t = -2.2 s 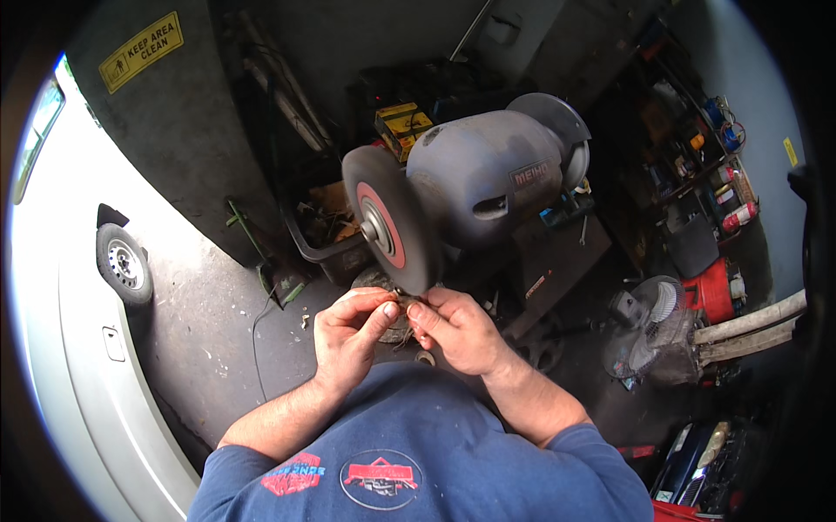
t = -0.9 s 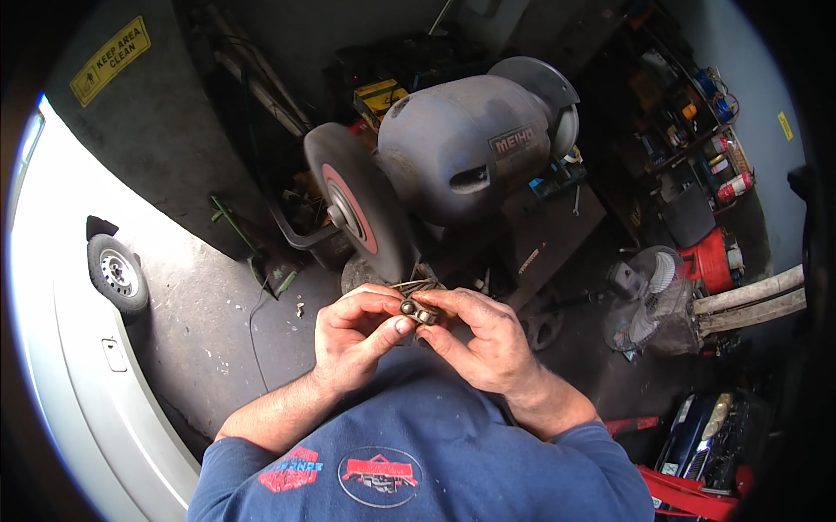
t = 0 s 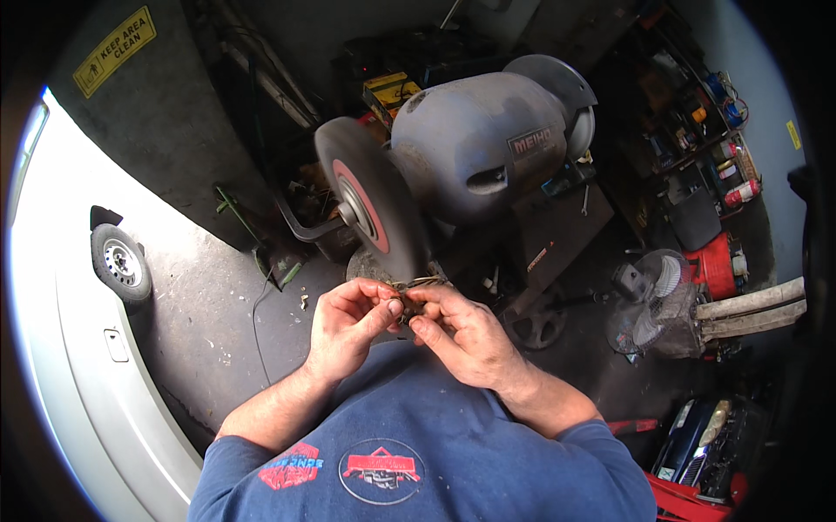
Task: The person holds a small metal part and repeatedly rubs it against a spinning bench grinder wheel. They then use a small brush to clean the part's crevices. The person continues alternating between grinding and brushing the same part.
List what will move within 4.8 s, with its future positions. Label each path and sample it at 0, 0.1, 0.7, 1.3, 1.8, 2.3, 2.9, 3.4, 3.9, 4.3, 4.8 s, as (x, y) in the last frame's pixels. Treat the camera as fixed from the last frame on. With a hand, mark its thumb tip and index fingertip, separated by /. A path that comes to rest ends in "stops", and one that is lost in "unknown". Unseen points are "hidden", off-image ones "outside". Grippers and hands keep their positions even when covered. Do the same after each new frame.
small metal rocker arm: (406, 308) (404, 305) (390, 284) (405, 292) (397, 296) (420, 306) (484, 325) (522, 328) (480, 332) (475, 355) (380, 367)
orange and black hacksaw blade scraper: (539, 256) (539, 256) (539, 256) (539, 256) (539, 256) (539, 256) (539, 256) (539, 256) (542, 272) (518, 289) (438, 341)
left hand: (393, 305)/(395, 298) (391, 303)/(397, 297) (380, 285)/(386, 284) (391, 285)/(398, 287) (382, 293)/(386, 297) (409, 314)/(417, 296) (477, 334)/(477, 308) (521, 337)/(519, 318) (473, 337)/(482, 318) (462, 362)/(479, 338) (361, 354)/(388, 360)
right hand: (415, 322)/(411, 296) (411, 317)/(404, 307) (400, 280)/(393, 312) (418, 279)/(402, 307) (410, 285)/(391, 313) (421, 319)/(414, 300) (496, 324)/(468, 331) (553, 283)/(544, 289) (549, 287)/(542, 268) (559, 274)/(556, 272) (442, 373)/(439, 331)

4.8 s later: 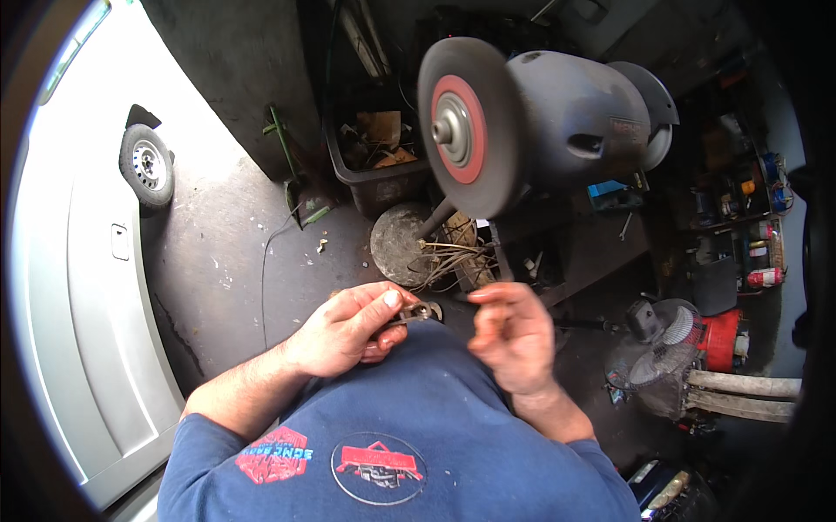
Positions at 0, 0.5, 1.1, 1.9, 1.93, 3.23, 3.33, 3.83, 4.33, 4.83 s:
small metal rocker arm: (410, 313) (369, 316) (377, 346) (387, 342) (387, 344) (389, 352) (391, 352) (388, 348) (391, 339) (390, 337)
orange and black hacksaw blade scraper: (481, 300) (427, 281) (468, 353) (501, 370) (499, 372) (499, 377) (500, 376) (501, 382) (503, 374) (521, 351)
left hand: (396, 292)/(420, 309) (370, 331)/(372, 301) (376, 361)/(379, 329) (387, 356)/(392, 334) (387, 357)/(392, 335) (393, 366)/(391, 338) (397, 366)/(395, 339) (391, 361)/(391, 337) (393, 350)/(393, 327) (389, 354)/(396, 325)
right hand: (475, 336)/(486, 290) (405, 306)/(399, 305) (483, 377)/(436, 321) (433, 367)/(440, 351) (432, 370)/(438, 355) (431, 371)/(440, 357) (431, 370)/(440, 357) (429, 375)/(439, 357) (429, 365)/(437, 344) (455, 353)/(465, 335)

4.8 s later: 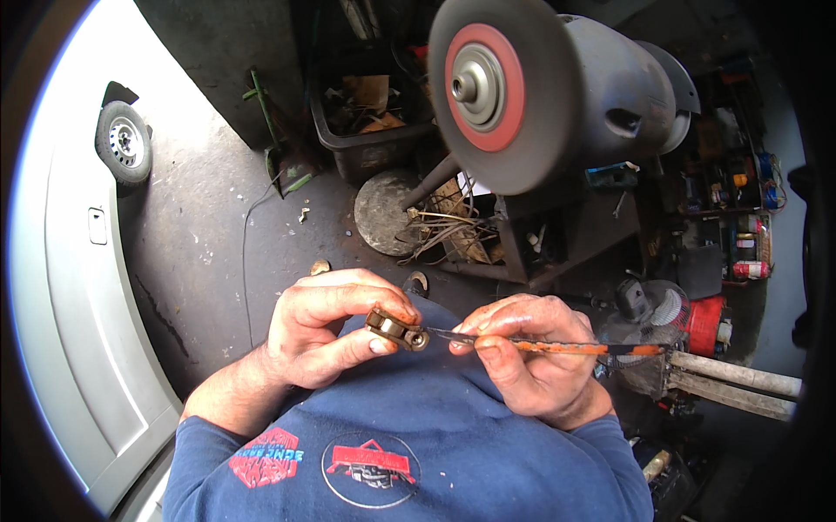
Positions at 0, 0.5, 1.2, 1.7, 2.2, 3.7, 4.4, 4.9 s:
small metal rocker arm: (396, 329) (397, 336) (416, 336) (420, 334) (408, 336) (412, 324) (410, 320) (411, 342)
orange and black hacksaw blade scraper: (549, 346) (543, 348) (552, 352) (539, 371) (524, 390) (521, 382) (520, 376) (535, 385)
left hand: (396, 350)/(401, 313) (396, 355)/(404, 317) (406, 353)/(424, 320) (413, 343)/(423, 328) (396, 338)/(414, 327) (400, 330)/(417, 317) (398, 328)/(414, 308) (401, 354)/(423, 326)
right hand: (472, 347)/(485, 326) (473, 348)/(481, 328) (478, 348)/(487, 329) (470, 355)/(472, 339) (467, 372)/(462, 356) (462, 360)/(459, 333) (458, 352)/(454, 333) (458, 381)/(445, 364)

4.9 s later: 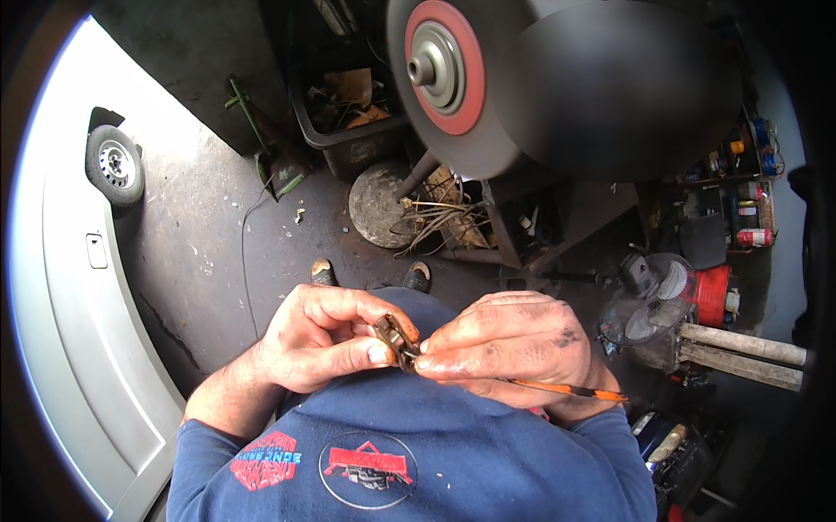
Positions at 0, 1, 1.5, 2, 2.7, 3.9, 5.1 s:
small metal rocker arm: (396, 343) (388, 372) (396, 382) (404, 378) (403, 379) (412, 390) (413, 348)
orange and black hacksaw blade scraper: (526, 382) (525, 387) (524, 391) (529, 383) (527, 392) (528, 431) (549, 386)
left hand: (385, 356)/(407, 325) (389, 371)/(391, 350) (400, 381)/(391, 365) (403, 384)/(400, 369) (403, 379)/(399, 375) (404, 390)/(419, 373) (409, 369)/(425, 329)
right hand: (446, 381)/(428, 366) (461, 386)/(461, 364) (454, 391)/(451, 374) (468, 377)/(467, 367) (460, 380)/(457, 364) (461, 419)/(460, 403) (487, 383)/(481, 369)

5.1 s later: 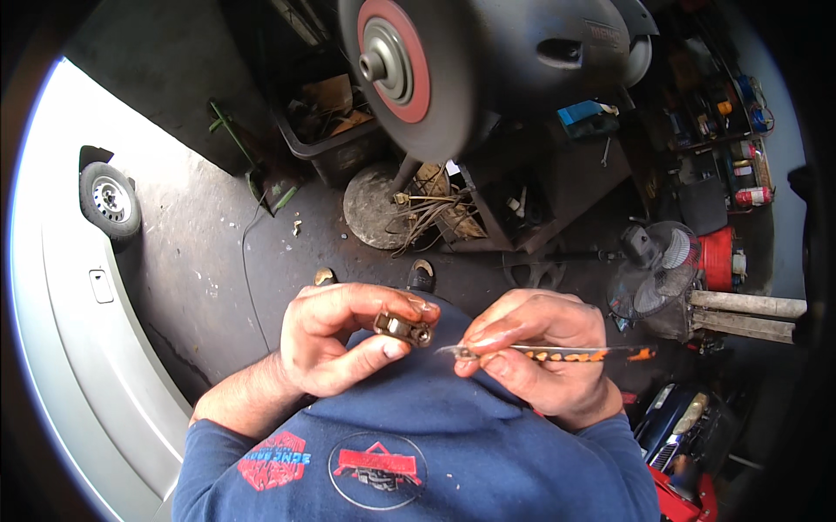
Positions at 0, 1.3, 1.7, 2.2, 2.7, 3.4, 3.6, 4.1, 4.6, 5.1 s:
small metal rocker arm: (404, 329) (429, 173) (466, 242) (431, 215) (424, 166) (405, 217) (391, 215) (365, 238) (310, 249) (264, 302)
orange and black hacksaw blade scraper: (546, 354) (477, 255) (555, 330) (479, 262) (480, 190) (463, 224) (457, 235) (410, 229) (361, 223) (271, 244)
left hand: (402, 351)/(413, 309) (416, 165)/(450, 180) (459, 258)/(470, 222) (431, 231)/(426, 203) (417, 169)/(423, 166) (416, 241)/(395, 203) (397, 239)/(377, 200) (362, 257)/(359, 216) (289, 249)/(315, 214) (242, 284)/(262, 270)
right hand: (482, 357)/(472, 342) (426, 199)/(448, 184) (463, 263)/(488, 230) (434, 240)/(432, 210) (433, 185)/(424, 177) (406, 249)/(403, 212) (389, 239)/(374, 213) (378, 262)/(386, 250) (328, 255)/(325, 246) (267, 285)/(270, 281)

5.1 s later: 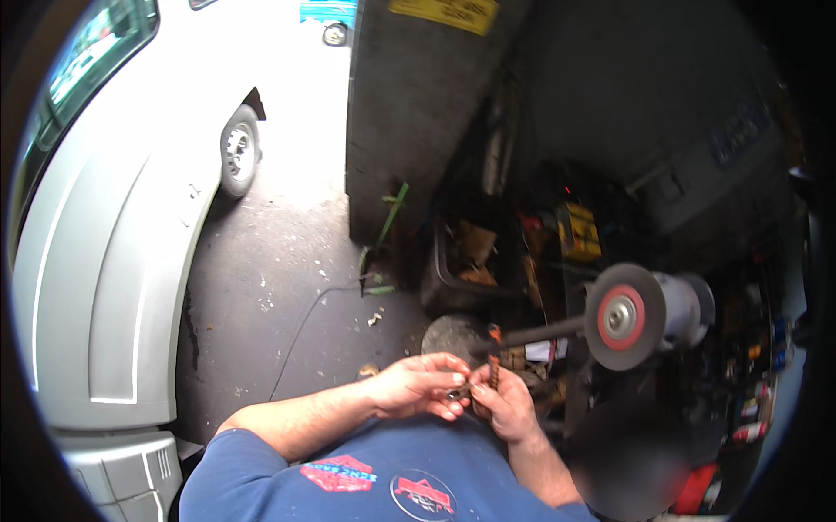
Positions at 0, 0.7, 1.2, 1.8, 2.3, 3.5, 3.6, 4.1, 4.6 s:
small metal rocker arm: (458, 391) (428, 376) (445, 383) (470, 394) (552, 426) (561, 431) stops
orange and black hacksaw blade scraper: (494, 363) (440, 340) (455, 285) (558, 434) (613, 451) (616, 454) (614, 457) (613, 470) (604, 471)
left hand: (456, 373)/(466, 371) (414, 370)/(435, 374) (399, 336)/(417, 332) (456, 401)/(471, 372) (548, 435)/(550, 409) (556, 434)/(559, 412) stops
right hand: (473, 384)/(471, 382) (427, 365)/(429, 357) (451, 308)/(443, 307) (533, 436)/(530, 414) (587, 448)/(587, 435) (588, 447)/(591, 436) (586, 448)/(590, 438) (583, 460)/(589, 449) (580, 467)/(587, 455)

